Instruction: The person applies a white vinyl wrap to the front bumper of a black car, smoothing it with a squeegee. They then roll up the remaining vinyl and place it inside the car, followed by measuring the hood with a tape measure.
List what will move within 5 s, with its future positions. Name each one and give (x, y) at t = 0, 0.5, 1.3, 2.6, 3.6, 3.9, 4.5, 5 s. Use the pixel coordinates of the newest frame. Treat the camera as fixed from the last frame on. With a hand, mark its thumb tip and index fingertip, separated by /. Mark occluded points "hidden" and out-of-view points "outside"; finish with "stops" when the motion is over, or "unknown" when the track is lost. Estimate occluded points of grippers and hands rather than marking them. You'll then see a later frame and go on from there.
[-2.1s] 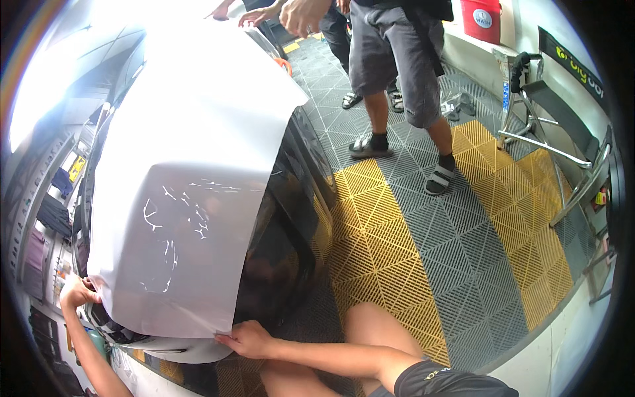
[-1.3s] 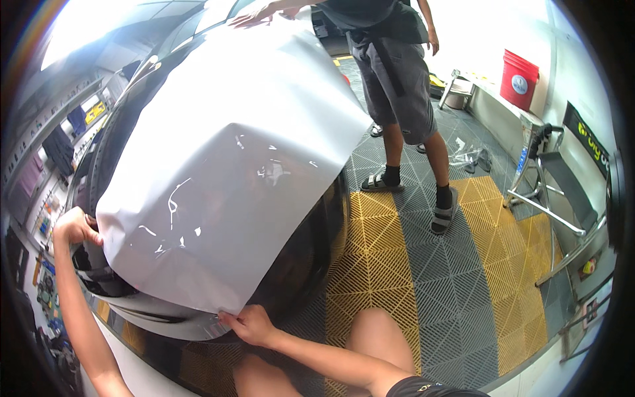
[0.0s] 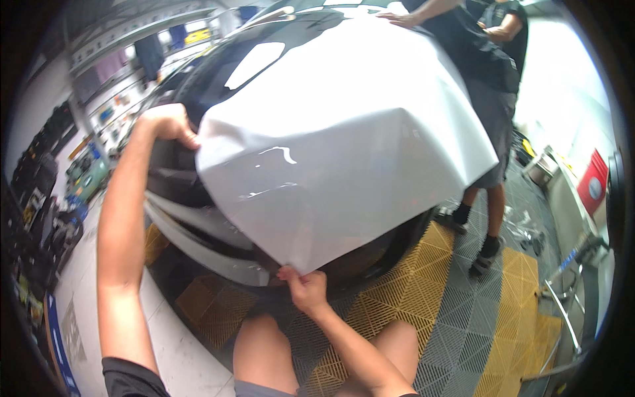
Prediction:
white vinyl wrap sheet: (347, 119) (340, 118) (359, 112) (368, 111) (378, 101) (373, 100) stops
left hand: (196, 149)/(189, 134) (200, 154)/(190, 141) (189, 155)/(185, 124) (184, 148)/(200, 131) (174, 143)/(187, 127) stops
right hand: (287, 269)/(283, 271) (289, 264)/(285, 269) (282, 267)/(280, 269) (277, 268)/(275, 266) (268, 263)/(273, 276) (268, 263)/(270, 270) (268, 264)/(271, 270) (269, 263)/(274, 276)

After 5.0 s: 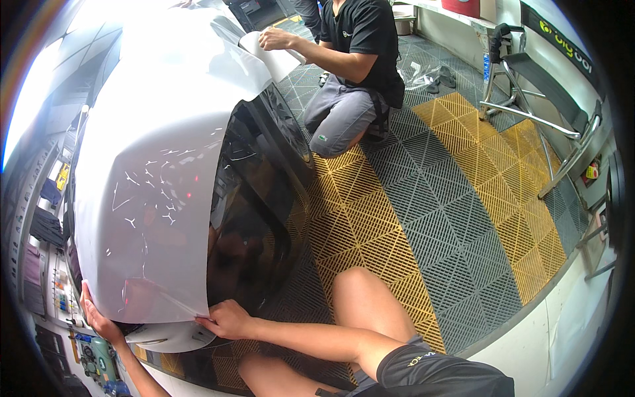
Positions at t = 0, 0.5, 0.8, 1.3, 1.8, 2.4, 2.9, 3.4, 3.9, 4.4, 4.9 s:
white vinyl wrap sheet: (159, 131) (158, 130) (158, 130) (159, 129) (159, 129) (161, 130) (153, 147) (149, 149) (145, 144) (148, 141) (148, 147)
left hand: (85, 302)/(83, 282) (85, 301)/(83, 282) (85, 302)/(83, 283) (85, 302)/(83, 283) (85, 302)/(83, 282) (85, 301)/(83, 282) (91, 301)/(89, 282) (98, 295)/(91, 277) (100, 291)/(92, 274) stops
right hand: (199, 320)/(216, 323) (198, 321)/(216, 324) (198, 320)/(216, 324) (198, 321)/(216, 324) (198, 320)/(216, 324) (199, 321)/(215, 324) (206, 317)/(211, 317) (215, 312)/(217, 311) (212, 309)/(217, 310) (214, 309)/(218, 309) (275, 339)/(278, 340)

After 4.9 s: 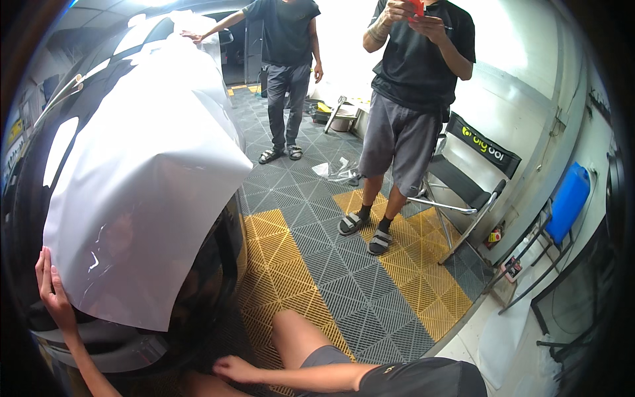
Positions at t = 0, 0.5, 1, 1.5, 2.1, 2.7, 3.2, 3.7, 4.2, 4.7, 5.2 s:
white vinyl wrap sheet: (147, 159) hidden hidden hidden (142, 169) (129, 180) (111, 188) (105, 194) (143, 171) (126, 197) (122, 200)
right hand: (214, 370)/(215, 372) (255, 388)/(257, 386) (256, 390)/(258, 390) (256, 390)/(258, 389) (259, 390)/(261, 389) (265, 390)/(266, 390) (276, 388)/(279, 380) (235, 394)/(232, 373) (218, 345)/(224, 321) (179, 292)/(192, 289) (180, 295)/(184, 300)

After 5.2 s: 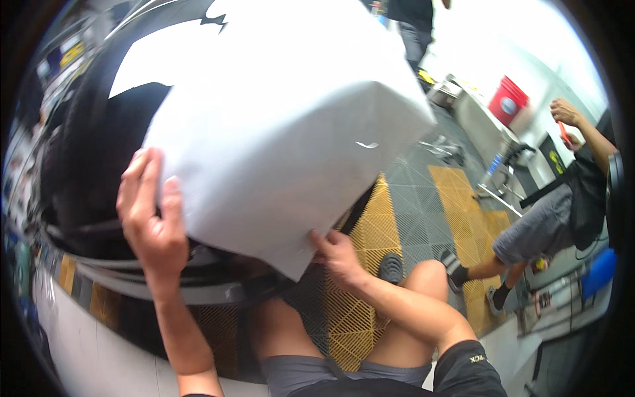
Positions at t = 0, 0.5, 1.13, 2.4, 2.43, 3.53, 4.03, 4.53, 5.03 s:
white vinyl wrap sheet: (288, 109) (282, 109) (281, 117) (276, 115) (274, 115) (280, 111) stops
left hand: (167, 182)/(158, 150) (173, 146)/(163, 137) (167, 137)/(159, 111) (162, 133)/(167, 121) stops

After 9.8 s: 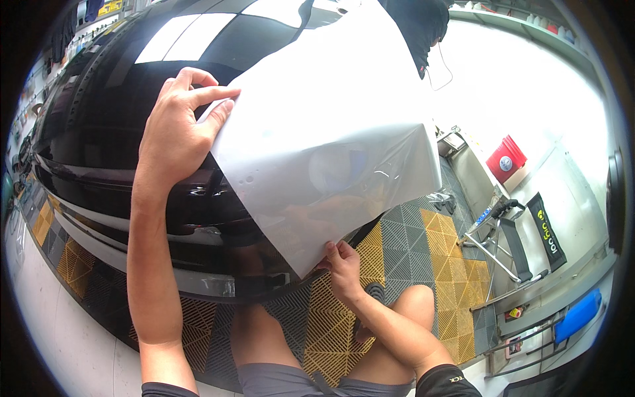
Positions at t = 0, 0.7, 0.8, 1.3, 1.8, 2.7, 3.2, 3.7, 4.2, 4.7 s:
white vinyl wrap sheet: (331, 123) (332, 126) (332, 127) (335, 126) (341, 117) (352, 106) (345, 114) (373, 145) (422, 148) (486, 151)
left hand: (228, 103)/(229, 94) (229, 103)/(231, 96) (228, 104)/(231, 95) (225, 102)/(231, 92) (224, 104)/(229, 95) (198, 108)/(211, 96) (179, 100)/(186, 73) (205, 101)/(212, 82) (299, 112)/(300, 84) (326, 191)/(271, 186)
right hand: (330, 240)/(322, 249) (332, 241)/(323, 245) (332, 241)/(324, 245) (329, 241)/(321, 246) (325, 237)/(320, 246) (301, 240)/(300, 252) (285, 244)/(283, 255) (283, 252)/(283, 259) (317, 292)/(308, 293) (498, 370)/(477, 366)

